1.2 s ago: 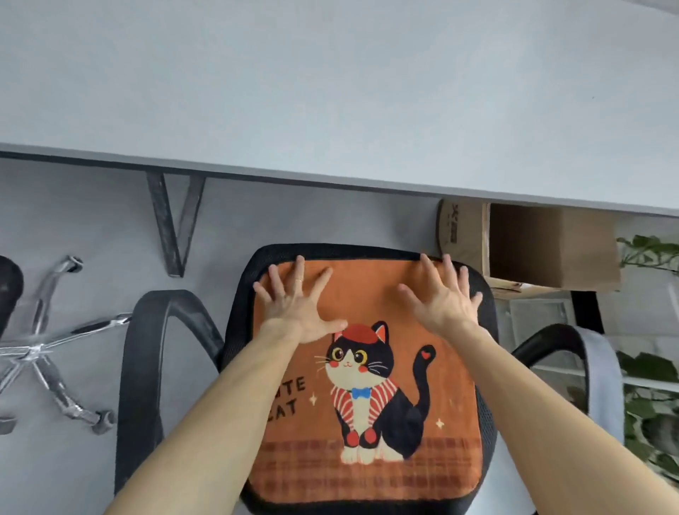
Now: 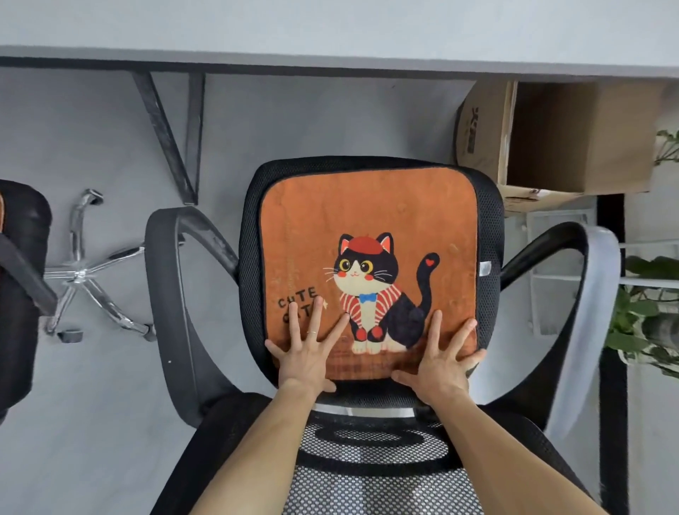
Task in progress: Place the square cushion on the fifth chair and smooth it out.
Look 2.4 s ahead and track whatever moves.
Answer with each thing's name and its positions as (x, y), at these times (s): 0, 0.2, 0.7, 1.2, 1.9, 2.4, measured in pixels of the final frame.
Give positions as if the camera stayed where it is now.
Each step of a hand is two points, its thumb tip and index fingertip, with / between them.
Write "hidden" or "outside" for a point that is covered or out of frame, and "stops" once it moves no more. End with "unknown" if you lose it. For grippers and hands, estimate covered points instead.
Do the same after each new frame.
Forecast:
orange square cat cushion: (369, 276) (369, 276) (372, 281) (372, 276) (371, 278) (376, 297)
left hand: (339, 387)/(343, 312) (339, 387)/(345, 314) (270, 318)/(269, 315) (261, 297)/(262, 299) (272, 314)/(257, 279) (350, 204)/(358, 195)
right hand: (389, 371)/(445, 312) (390, 369)/(446, 311) (478, 340)/(496, 341) (475, 340)/(480, 342) (466, 351)/(476, 329) (458, 221)/(449, 199)

